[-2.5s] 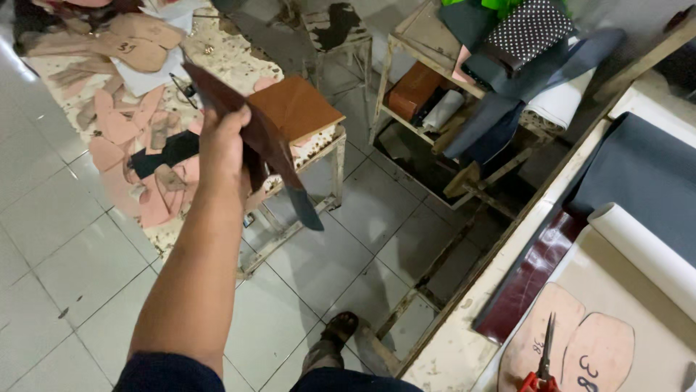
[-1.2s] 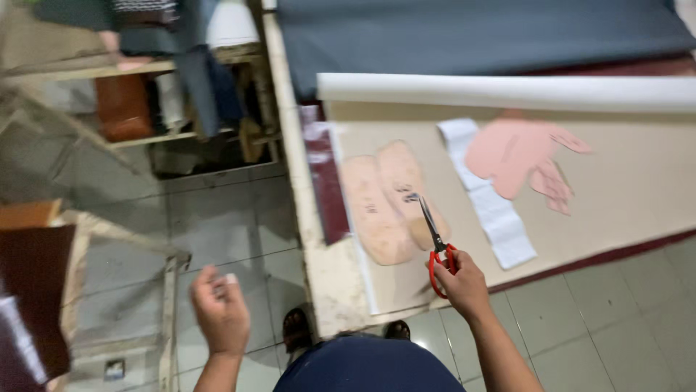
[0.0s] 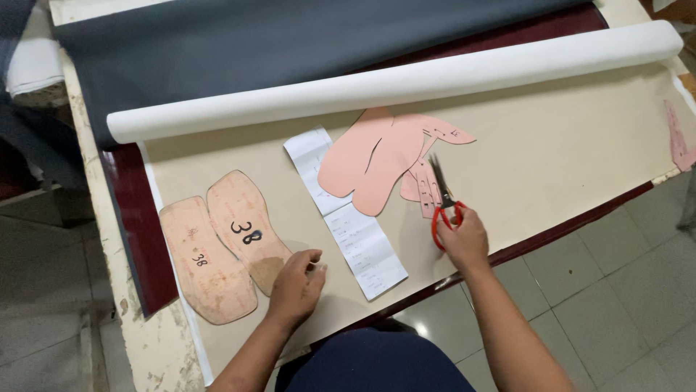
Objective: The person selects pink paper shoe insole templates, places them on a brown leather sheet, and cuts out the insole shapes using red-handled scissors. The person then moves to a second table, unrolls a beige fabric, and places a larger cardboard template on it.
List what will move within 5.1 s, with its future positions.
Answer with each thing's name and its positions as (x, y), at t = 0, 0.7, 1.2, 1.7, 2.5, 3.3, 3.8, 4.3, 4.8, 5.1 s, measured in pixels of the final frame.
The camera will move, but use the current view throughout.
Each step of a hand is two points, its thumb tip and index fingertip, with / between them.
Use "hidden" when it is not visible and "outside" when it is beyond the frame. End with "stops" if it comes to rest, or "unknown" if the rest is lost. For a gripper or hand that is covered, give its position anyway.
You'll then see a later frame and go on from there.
red-handled scissors: (447, 203) (489, 191) stops
pink double insole template: (370, 159) (371, 159) (378, 162) (354, 178) (313, 217) stops
pink U-shaped shoe upper pattern: (437, 133) (437, 133) (437, 133) (437, 133) (414, 142) (336, 203) (328, 233) (353, 224) (342, 264) (266, 287)
pink slotted strap patterns: (427, 189) (427, 189) (421, 189) (456, 170) (450, 119) (410, 175) (422, 167) (375, 212) (347, 290) (273, 328)
small rounded pink pattern piece: (410, 187) (410, 187) (410, 187) (410, 187) (410, 187) (401, 189) (402, 187) (349, 244) (330, 306) (268, 331)
left hand: (321, 269)/(317, 255) (351, 190)/(323, 160) (357, 193)/(321, 171) (331, 216)/(326, 211) (314, 266)/(295, 260) (339, 242)/(351, 247) (324, 262)/(328, 254) (363, 256)/(363, 241) (350, 296)/(355, 281) (288, 316)/(289, 298)
right hand: (438, 220)/(459, 212) (439, 212)/(456, 197) (415, 214)/(431, 196) (442, 188)/(443, 189) (439, 152)/(451, 138) (409, 200)/(420, 181) (416, 190)/(419, 185) (377, 236)/(373, 235) (360, 289)/(344, 273) (321, 321)/(285, 298)

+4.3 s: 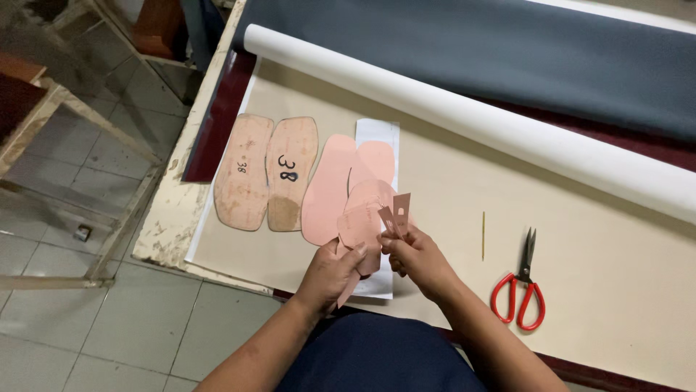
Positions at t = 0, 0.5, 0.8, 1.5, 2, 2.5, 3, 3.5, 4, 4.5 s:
tan cardboard template marked 38: (265, 173) (265, 173) (265, 173) (297, 177) (231, 162) outside outside stops
pink U-shaped shoe upper pattern: (368, 209) (329, 243) (244, 216) (90, 183) (89, 186) outside outside hidden hidden hidden
pink slotted strap patterns: (396, 216) (329, 258) (261, 245) (142, 237) (154, 230) outside outside hidden hidden hidden
small rounded pink pattern piece: (359, 231) (308, 268) (249, 251) (125, 239) (138, 230) outside outside hidden hidden hidden
left hand: (362, 246)/(372, 237) (329, 270)/(342, 263) (272, 250)/(282, 239) (141, 233)/(155, 219) (150, 229)/(161, 222) outside outside outside (144, 190)/(153, 182) (305, 205)/(313, 212)
right hand: (387, 241)/(385, 239) (342, 273)/(338, 252) (295, 276)/(281, 237) (300, 153)/(335, 121) (255, 105)/(256, 114) (255, 156)/(265, 157) (241, 151)/(257, 153) (287, 216)/(304, 213) (371, 286)/(393, 285) (373, 291)/(399, 287)

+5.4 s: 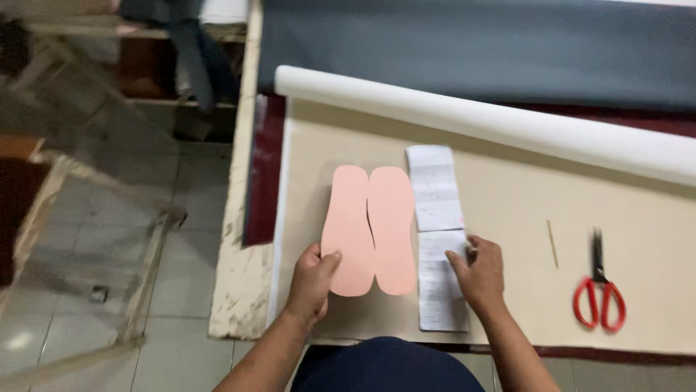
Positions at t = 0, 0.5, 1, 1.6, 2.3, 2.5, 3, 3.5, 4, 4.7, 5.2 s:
pink double insole template: (370, 230) (66, 369) outside hidden hidden hidden hidden hidden hidden hidden hidden
white handwritten paper strip: (440, 236) (436, 226) (435, 221) (432, 237) (539, 66) (554, 76) (554, 76) (554, 76) (554, 76) (524, 173) (468, 263)
thin yellow pen refill: (552, 243) (552, 243) (552, 243) (552, 243) (552, 243) (552, 243) (552, 243) (606, 232) (631, 186) (601, 195) (571, 203)
beige fabric roll with white backing: (500, 218) (500, 218) (500, 218) (500, 218) (496, 221) (507, 223) (515, 216) (513, 218) (501, 225) (520, 209) (520, 209)
left hand: (338, 252)/(342, 246) outside/(81, 385) outside (265, 276)/(258, 264) (271, 319)/(266, 314) (279, 315)/(279, 311) (312, 308)/(312, 307) (291, 310)/(302, 323) (286, 312)/(274, 322) (420, 299)/(353, 281) (462, 284)/(451, 267)
right hand: (448, 256)/(470, 241) (430, 220)/(460, 211) (445, 222)/(479, 218) (435, 220)/(450, 216) (575, 93)/(576, 97) (530, 208)/(541, 198) (535, 237)/(541, 220) (582, 238)/(598, 224) (609, 181)/(597, 174) (599, 215)/(573, 200) (519, 205)/(517, 173)

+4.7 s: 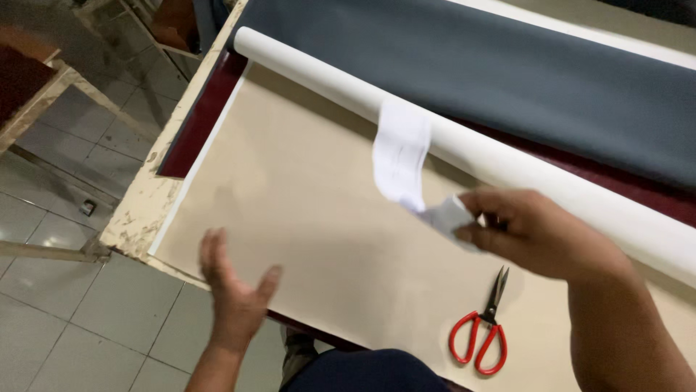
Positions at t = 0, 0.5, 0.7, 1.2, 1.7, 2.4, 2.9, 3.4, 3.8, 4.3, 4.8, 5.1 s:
red-handled scissors: (487, 318) (487, 318) (487, 318) (487, 318) (487, 318) (486, 318) (454, 309) stops
white handwritten paper strip: (411, 174) (366, 262) (353, 258) (357, 247) stops
thin yellow pen refill: (486, 220) (430, 208) hidden hidden hidden hidden hidden hidden hidden hidden hidden hidden
beige fabric roll with white backing: (435, 234) (435, 234) (435, 234) (435, 234) (435, 234) (435, 234) (435, 234) (421, 197) (421, 190) (417, 187) (433, 206) (433, 206)
left hand: (281, 268)/(219, 227) (347, 278)/(349, 261) (331, 272)/(331, 257) (338, 256)/(330, 234) (336, 266)/(334, 241) (336, 264)/(333, 244) (336, 266)/(332, 248) (333, 267)/(331, 251) (331, 270)/(328, 256) (333, 270)/(329, 255) (335, 264)/(326, 242) (320, 278)/(313, 247)
right hand: (462, 233)/(450, 214) (411, 211)/(423, 180) (431, 240)/(435, 228) (391, 250)/(398, 227) (374, 237)/(378, 212) (483, 292)/(513, 292) (501, 241)/(519, 238) (558, 175)/(607, 135) (585, 119)/(607, 128) (590, 128)/(619, 136) (401, 261)/(403, 243) (361, 277)/(367, 252)

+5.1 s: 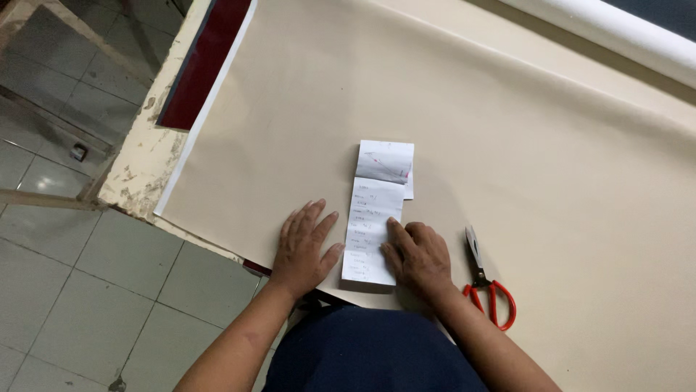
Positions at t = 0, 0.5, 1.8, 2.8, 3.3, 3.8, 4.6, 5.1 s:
left hand: (340, 245)/(333, 212) (350, 258)/(351, 226) (349, 252)/(359, 217) (345, 238)/(348, 204) (345, 239)/(353, 208) (346, 239)/(352, 204) (347, 246)/(352, 209) (348, 250)/(353, 212)
right hand: (383, 245)/(391, 220) (385, 244)/(393, 220) (386, 276)/(399, 252) (387, 275)/(399, 255) (383, 289)/(393, 271) (384, 289)/(393, 271) (410, 235)/(421, 224) (423, 138)/(422, 147)

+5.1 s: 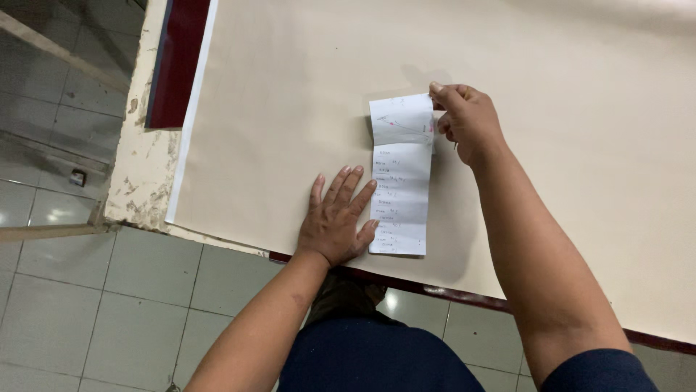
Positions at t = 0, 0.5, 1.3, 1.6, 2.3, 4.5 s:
white handwritten paper strip: (400, 174) (400, 173) (399, 192) (401, 195) (401, 195) hidden
left hand: (373, 223)/(371, 183) (373, 222)/(373, 185) (374, 223)/(373, 183) (374, 222)/(372, 181) (368, 212)/(366, 174) outside
right hand: (434, 86)/(434, 98) (425, 102)/(432, 86) (451, 174)/(432, 169) (442, 222)/(434, 207) (405, 264)/(409, 238) outside

